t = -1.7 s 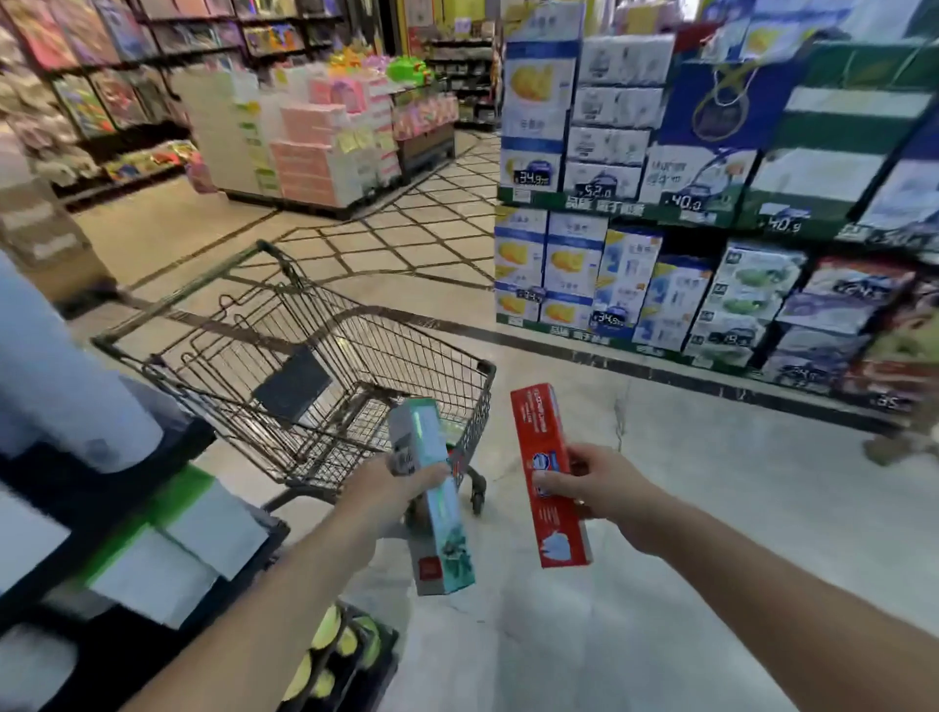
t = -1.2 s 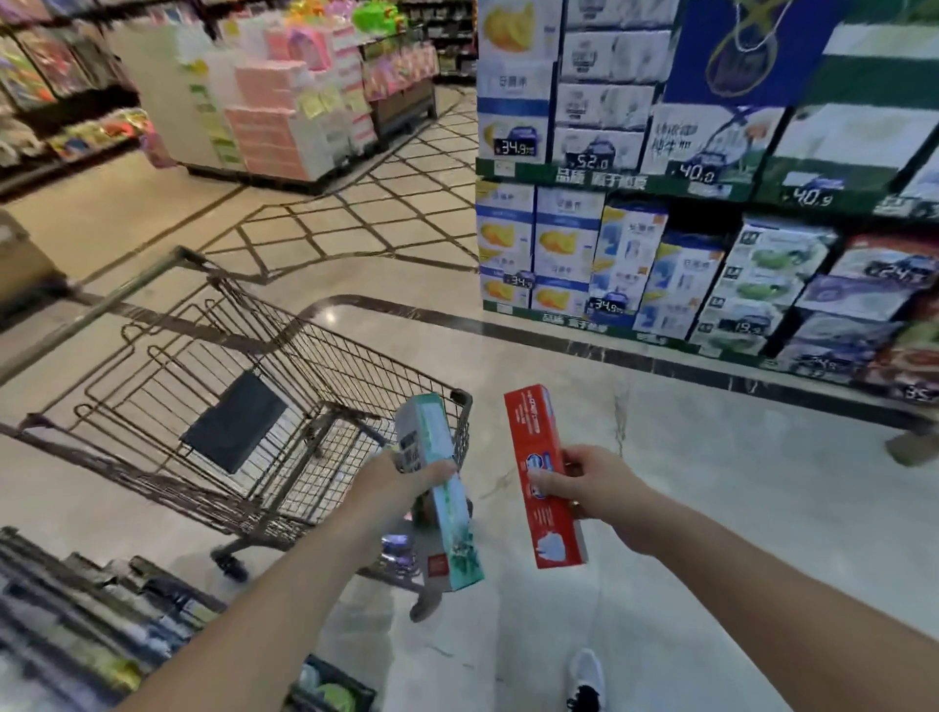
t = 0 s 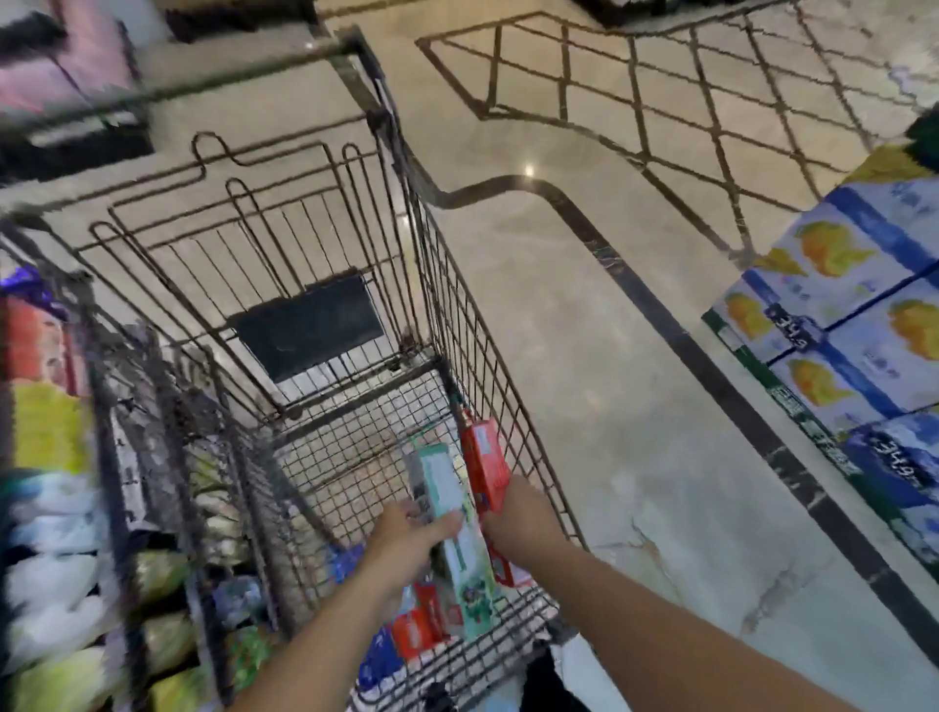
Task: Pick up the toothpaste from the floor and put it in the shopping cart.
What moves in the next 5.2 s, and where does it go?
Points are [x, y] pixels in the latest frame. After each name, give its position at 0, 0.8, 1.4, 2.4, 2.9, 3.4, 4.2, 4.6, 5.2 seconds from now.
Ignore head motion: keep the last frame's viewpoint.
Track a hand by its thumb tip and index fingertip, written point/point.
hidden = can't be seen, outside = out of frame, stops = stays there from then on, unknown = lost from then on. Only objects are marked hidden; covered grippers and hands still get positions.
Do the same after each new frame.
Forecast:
red toothpaste box: [493, 492] [495, 511] [490, 519] outside hidden hidden hidden hidden hidden
white and teal toothpaste box: [453, 540] [471, 546] [477, 540] outside hidden hidden hidden hidden hidden
left hand: [473, 505]/[441, 510] [472, 521]/[459, 524] [469, 518]/[456, 539] unknown
right hand: [488, 516]/[495, 504] [498, 525]/[506, 518] [489, 519]/[498, 521] outside unknown

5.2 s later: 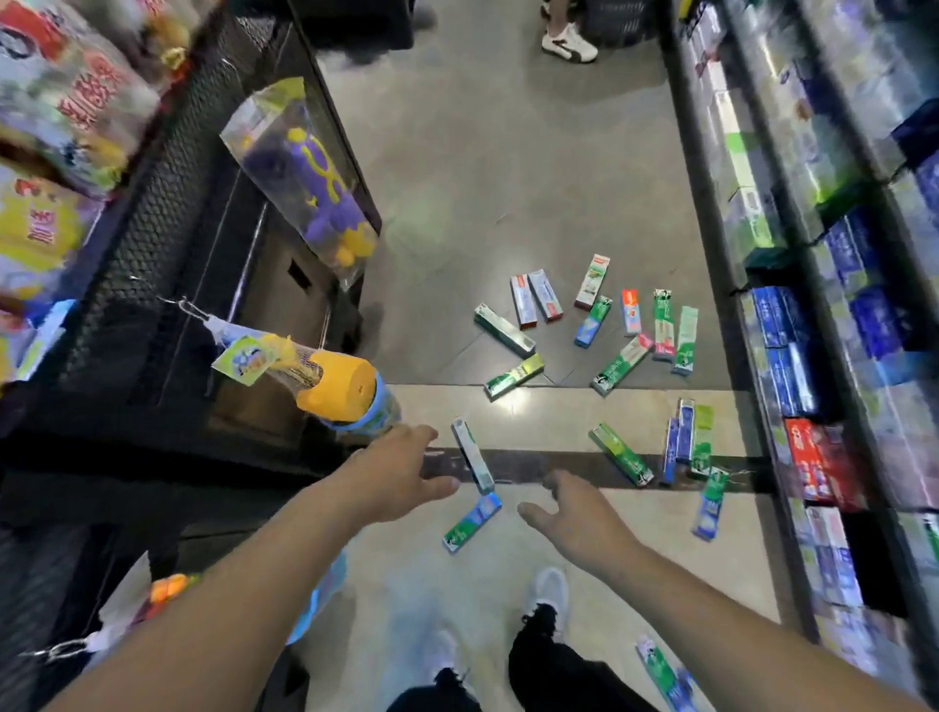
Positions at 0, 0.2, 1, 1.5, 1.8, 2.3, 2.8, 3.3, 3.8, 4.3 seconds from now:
blue and green Darlie toothpaste box: [472, 521] [472, 521] [471, 524] [532, 448] [533, 439] [539, 437] [603, 417] outside hidden hidden
pale blue and green Darlie toothpaste box: [472, 455] [472, 455] [472, 455] [472, 455] [473, 455] [474, 420] [456, 371] [660, 290] hidden hidden
left hand: [459, 482]/[433, 433] [454, 441]/[441, 402] [458, 440]/[457, 410] [471, 456]/[479, 423] [459, 463]/[481, 448] [482, 425]/[474, 423] [473, 377]/[467, 383] [720, 311]/[685, 308] unknown
right hand: [517, 508]/[542, 489] [499, 487]/[527, 484] [462, 506]/[492, 515] [519, 442]/[542, 434] [521, 436]/[539, 422] [528, 433]/[547, 421] [594, 411]/[612, 388] outside unknown

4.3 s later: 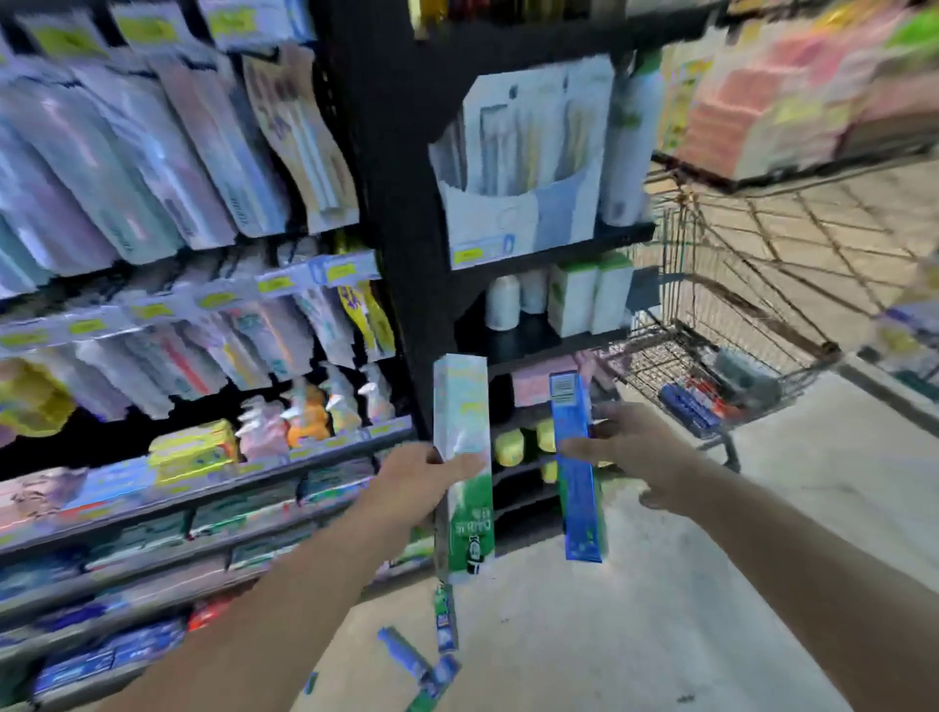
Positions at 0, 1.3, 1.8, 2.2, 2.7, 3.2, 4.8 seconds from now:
blue and green Darlie toothpaste box: [578, 465] [878, 343] [854, 302] [782, 305] [724, 372] [711, 401] [818, 276]
pale blue and green Darlie toothpaste box: [464, 465] [811, 285] [799, 265] [738, 277] [708, 348] [688, 390] [806, 278]
left hand: [487, 452]/[461, 482] [826, 286]/[809, 296] [804, 271]/[790, 284] [740, 280]/[734, 287] [712, 351]/[711, 349] [695, 388]/[696, 387] [752, 251]/[691, 291]
right hand: [563, 445]/[569, 433] [884, 299]/[895, 294] [857, 274]/[861, 271] [778, 278]/[782, 275] [718, 349]/[720, 348] [703, 379]/[707, 373] [770, 233]/[720, 247]

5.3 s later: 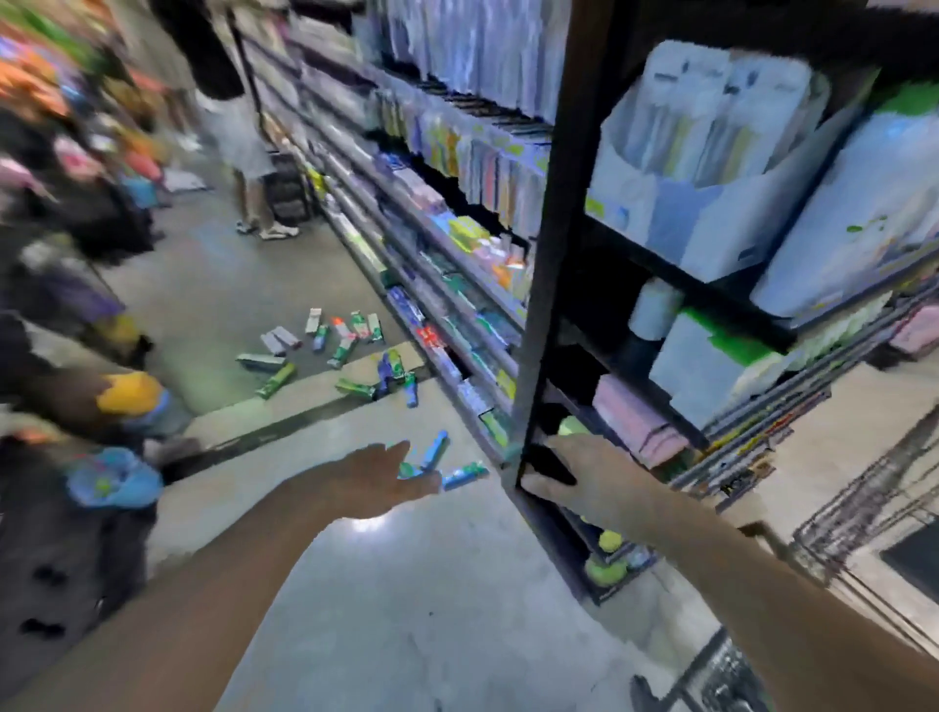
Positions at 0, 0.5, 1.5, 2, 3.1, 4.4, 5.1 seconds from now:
lime green Darlie toothpaste box: [276, 379] [276, 379] [276, 379] [276, 379] [276, 379] [282, 382] [311, 352]
left hand: [444, 474]/[406, 434] [209, 468]/[170, 455] [136, 295]/[110, 304] [125, 256]/[110, 275] [178, 225]/[177, 225] [257, 353]/[262, 343] [264, 361]/[274, 357]
right hand: [527, 482]/[555, 471] [300, 445]/[317, 412] [195, 290]/[216, 282] [171, 262]/[197, 258] [200, 228]/[224, 235] [273, 376]/[293, 376] [307, 351]/[315, 348]

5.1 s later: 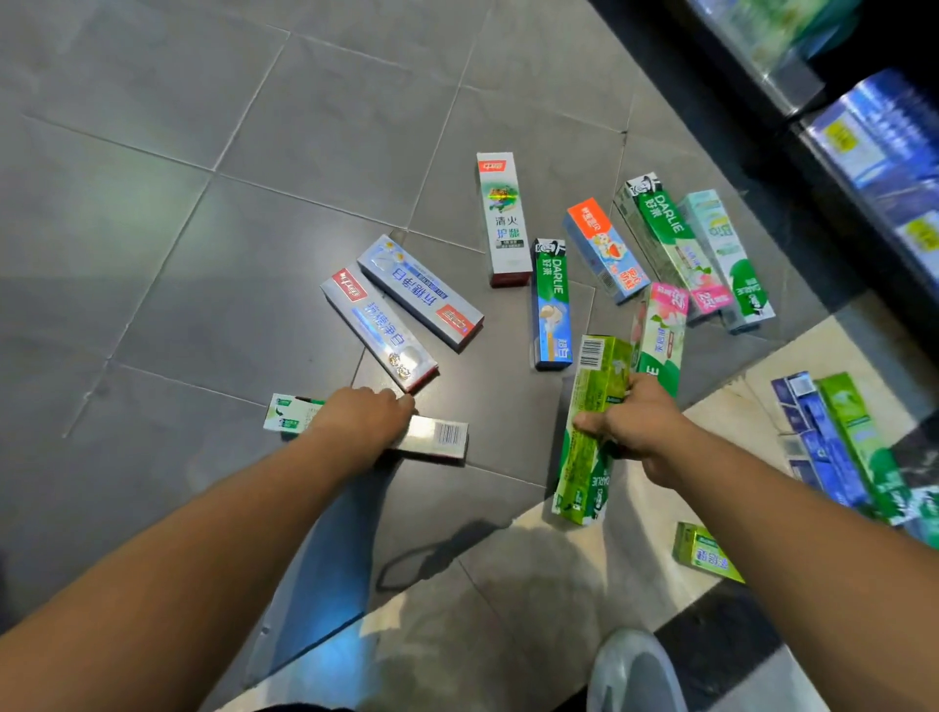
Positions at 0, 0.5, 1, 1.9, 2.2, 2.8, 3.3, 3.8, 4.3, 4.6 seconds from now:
lime green Darlie toothpaste box: [593, 429] [571, 376] hidden hidden hidden hidden hidden hidden hidden hidden
pink and green Darlie toothpaste box: [367, 427] [382, 332] hidden hidden hidden hidden hidden hidden hidden hidden
left hand: [376, 440]/[403, 403] [406, 342]/[391, 321] unknown
right hand: [576, 426]/[593, 398] [550, 379]/[577, 318] unknown

